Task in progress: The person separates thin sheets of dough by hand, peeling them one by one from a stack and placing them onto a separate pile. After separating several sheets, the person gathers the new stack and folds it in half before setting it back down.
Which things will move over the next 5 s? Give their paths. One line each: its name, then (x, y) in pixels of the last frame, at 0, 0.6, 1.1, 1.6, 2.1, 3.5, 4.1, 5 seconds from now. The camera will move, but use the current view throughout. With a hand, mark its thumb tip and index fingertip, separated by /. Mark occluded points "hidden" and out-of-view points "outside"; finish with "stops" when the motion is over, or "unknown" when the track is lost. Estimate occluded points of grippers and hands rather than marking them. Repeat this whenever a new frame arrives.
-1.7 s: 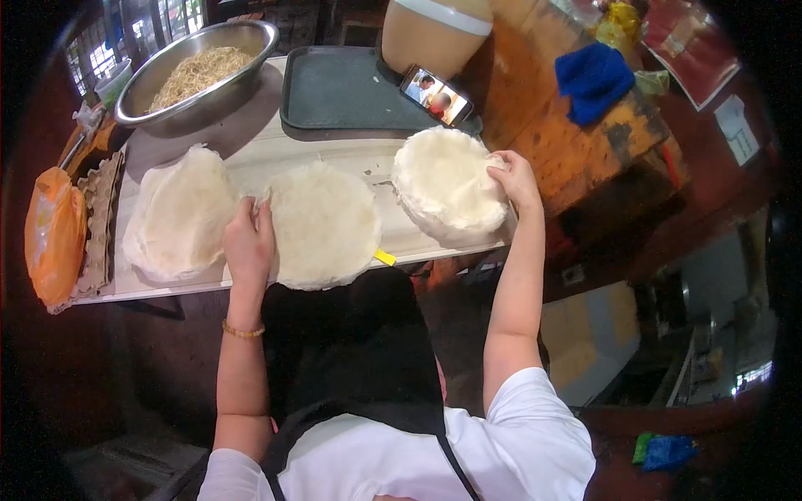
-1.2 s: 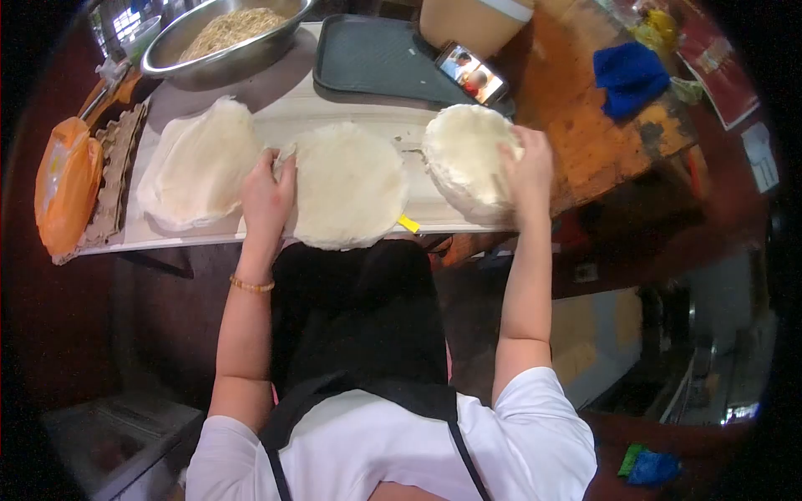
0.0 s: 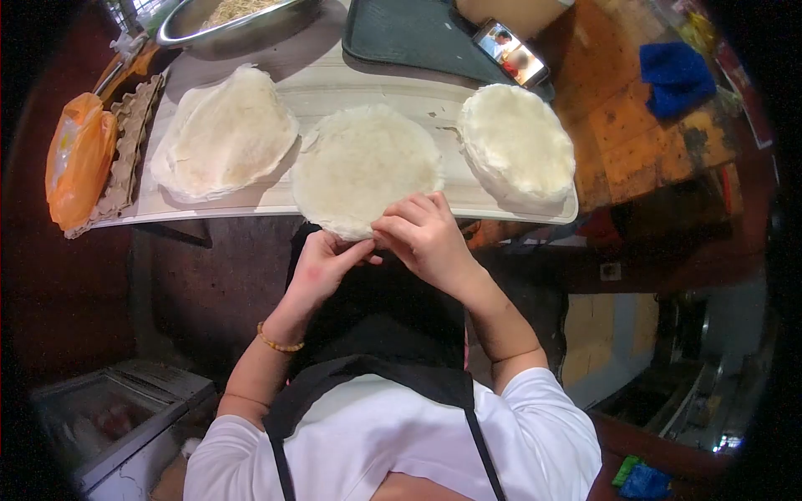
stack of thin round dough sheets: (367, 172) (364, 169) (363, 168) (362, 167) (371, 155) (376, 154) (382, 152) (362, 189)
thin round dough sheet: (367, 169) (364, 167) (363, 166) (362, 165) (371, 151) (376, 149) (382, 147) (367, 157)
left hand: (372, 241)/(379, 231) (363, 241)/(370, 238) (359, 238)/(366, 233) (348, 225)/(344, 212) (335, 209)/(323, 176) (328, 190)/(318, 161) (329, 187)/(314, 142) (311, 166)/(300, 126)
right hand: (385, 236)/(381, 223) (371, 227)/(373, 213) (364, 231)/(366, 219) (357, 227)/(356, 216) (350, 200)/(353, 189) (347, 186)/(345, 172) (346, 179)/(345, 166) (364, 159)/(361, 154)

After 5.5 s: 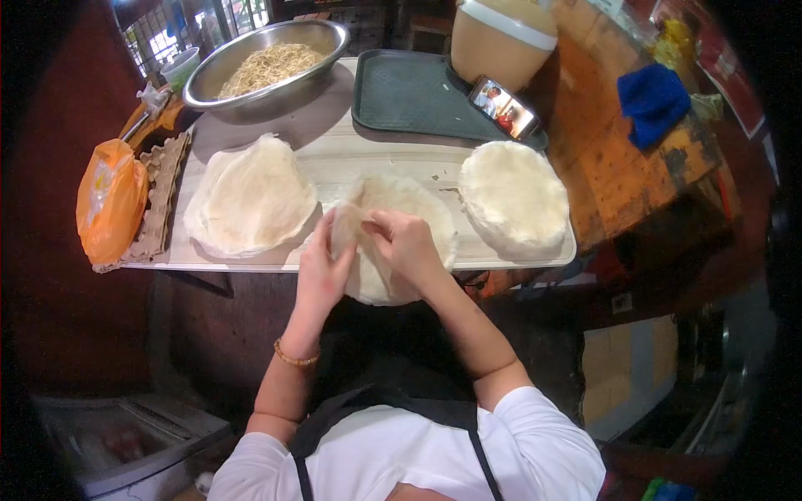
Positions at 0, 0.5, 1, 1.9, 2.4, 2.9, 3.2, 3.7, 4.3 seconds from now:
stack of thin round dough sheets: (383, 257) (383, 263) (377, 266) (376, 270) (375, 269) (376, 257) (373, 238) (374, 222) (371, 229)
thin round dough sheet: (383, 228) (381, 232) (377, 236) (375, 246) (376, 242) (379, 238) (390, 229) (392, 213) (391, 220)
left hand: (348, 238)/(338, 204) (345, 229)/(344, 204) (334, 231)/(336, 199) (348, 217)/(350, 210) (343, 215)/(345, 217) (333, 206)/(334, 210) (351, 204)/(348, 174) (407, 258)/(405, 248) (407, 285)/(408, 265)
right hand: (369, 223)/(371, 215) (386, 213)/(382, 197) (392, 211)/(384, 200) (364, 213)/(371, 209) (381, 203)/(386, 203) (393, 189)/(403, 188) (415, 219)/(433, 209) (407, 275)/(425, 252) (413, 253)/(416, 252)

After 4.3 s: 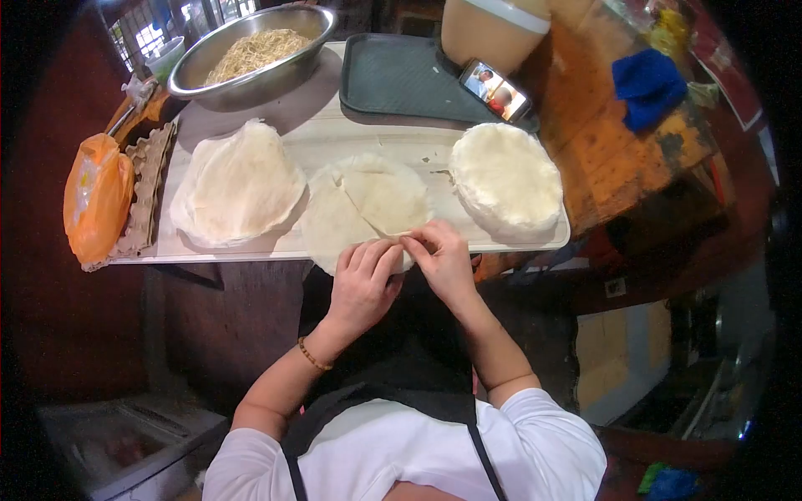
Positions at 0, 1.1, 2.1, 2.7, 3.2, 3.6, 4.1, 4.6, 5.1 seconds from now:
thin round dough sheet: (381, 203) (413, 197) (409, 199) (415, 206) (416, 206) (415, 205) (416, 203) (423, 205) (418, 201)
yellow paper strip: hidden (415, 278) hidden hidden hidden hidden hidden hidden (321, 259)
left hand: (398, 270)/(399, 249) (403, 266)/(422, 245) (377, 275)/(397, 247) (383, 259)/(398, 239) (393, 266)/(404, 250) (393, 267)/(409, 248) (394, 266)/(406, 249) (366, 264)/(381, 248) (383, 261)/(398, 249)
right hand: (404, 237)/(407, 235) (430, 225)/(442, 196) (433, 200)/(452, 187) (414, 244)/(433, 235) (421, 243)/(437, 238) (417, 234)/(426, 230) (427, 227)/(442, 206) (450, 193)/(459, 181) (443, 173)/(451, 162)

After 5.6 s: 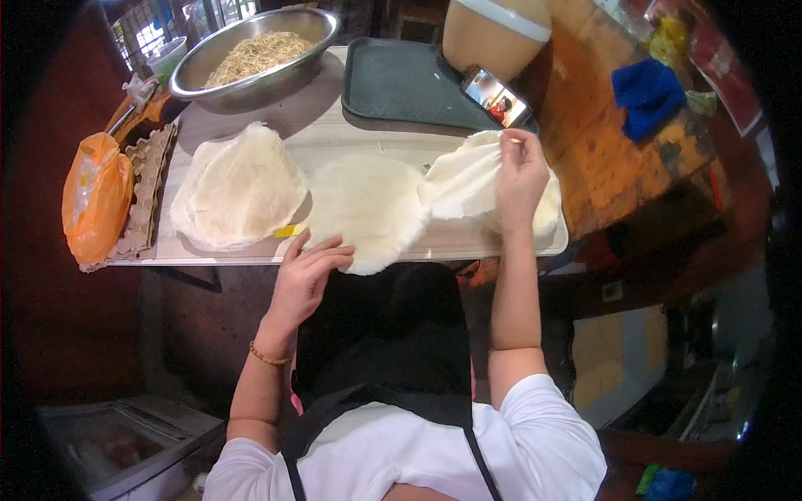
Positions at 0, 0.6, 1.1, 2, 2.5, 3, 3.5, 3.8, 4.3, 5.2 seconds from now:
stack of thin round dough sheets: (363, 213) (366, 205) (375, 199) (378, 199) (375, 205) (377, 219) stops
thin round dough sheet: (467, 178) (526, 145) (508, 176) stops
thin round dough sheet: (363, 210) (366, 202) (375, 196) (378, 197) (375, 203) (377, 217) (375, 213) stops
yellow paper strip: (287, 232) (290, 226) (304, 223) (305, 222) (306, 232) (304, 239) (303, 239) (305, 242) (306, 244) (309, 231)
left hand: (331, 261)/(346, 257) (337, 254)/(353, 248) (355, 247)/(367, 239) (355, 244)/(368, 239) (354, 266)/(363, 256) (365, 276)/(372, 273) (364, 274)/(370, 269) (366, 273)/(372, 270) (366, 269)/(368, 274) (361, 265)/(360, 273)
right hand: (506, 133)/(505, 134) (520, 72)/(519, 69) (539, 152)/(539, 137) (545, 183)/(551, 162) (421, 228)/(418, 216) (394, 260)/(397, 253) (376, 273)/(375, 261) (378, 269)/(378, 261) (379, 256)/(380, 249) (381, 234)/(383, 228)

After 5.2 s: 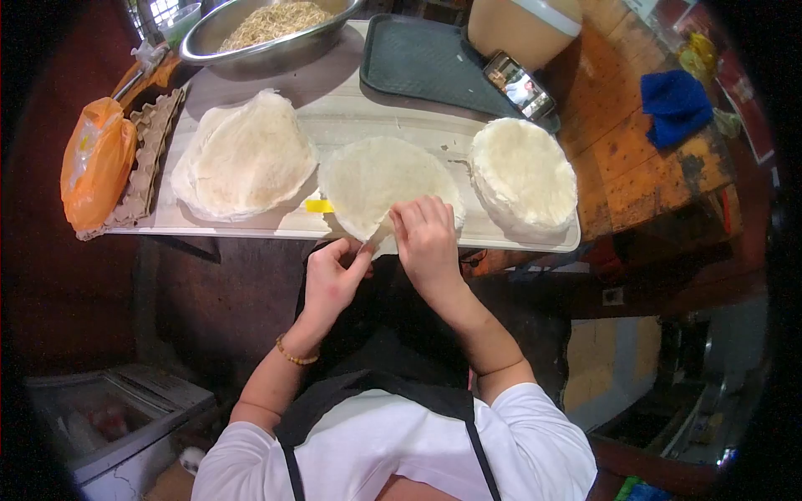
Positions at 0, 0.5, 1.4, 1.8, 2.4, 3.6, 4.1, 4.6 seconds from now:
stack of thin round dough sheets: (388, 192) (386, 191) (391, 202) (384, 221) (390, 243) (403, 234) (386, 214) (384, 206)
thin round dough sheet: (388, 188) (386, 185) (391, 189) (393, 199) (403, 196) (404, 216) (395, 193) (402, 196)
yellow paper strip: (317, 205) (305, 204) (335, 178) (394, 172) hidden (389, 276) (351, 255) (364, 265)
left hand: (369, 245)/(367, 253) (351, 229)/(337, 241) (352, 198)/(337, 179) (350, 202)/(343, 189) (383, 205)/(413, 164) (372, 192)/(364, 157) (329, 191)/(325, 169) (335, 165)/(326, 179)
right hand: (393, 213)/(396, 207) (367, 226)/(362, 213) (388, 214)/(393, 206) (399, 184)/(402, 177) (386, 235)/(382, 221) (385, 174)/(391, 173) (428, 144)/(430, 145) (435, 144)/(435, 151)

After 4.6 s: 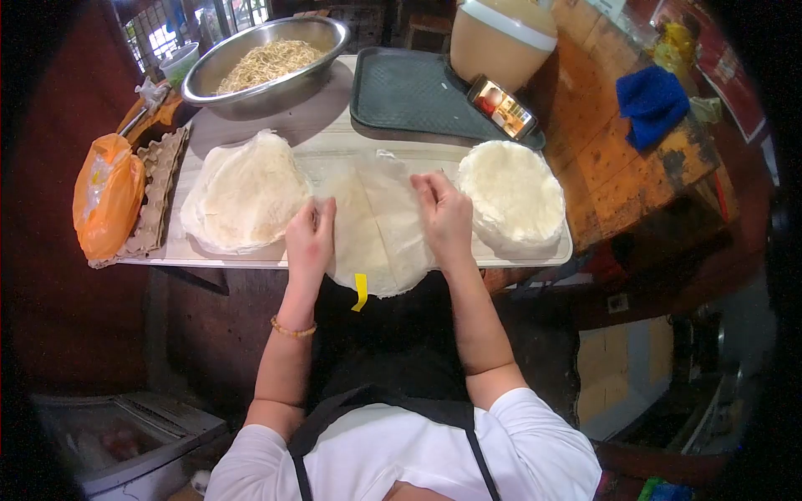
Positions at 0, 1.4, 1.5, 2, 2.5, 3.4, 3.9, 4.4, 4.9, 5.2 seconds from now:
stack of thin round dough sheets: (376, 235) (371, 221) (373, 221) (355, 221) (353, 222) (353, 215) (375, 211) stops
thin round dough sheet: (391, 225) (474, 208) (479, 209) (492, 192) (511, 191) stops
yellow paper strip: (361, 291) (349, 277) (349, 279) (330, 279) (329, 279) (336, 265) (397, 256) (397, 256) (399, 268) (402, 271)
left hand: (330, 199)/(323, 213) (315, 193)/(311, 212) (314, 194)/(310, 213) (305, 190)/(301, 201) (309, 194)/(299, 205) (306, 238)/(305, 225) (374, 254)/(371, 233) stops
right hand: (419, 174)/(420, 180) (535, 162)/(533, 174) (539, 161)/(536, 173) (521, 136)/(521, 142) (546, 178)/(551, 176) (344, 288)/(333, 274) (410, 256)/(412, 250) (411, 260)/(413, 256) (400, 262)/(397, 242) (397, 256)/(399, 247)

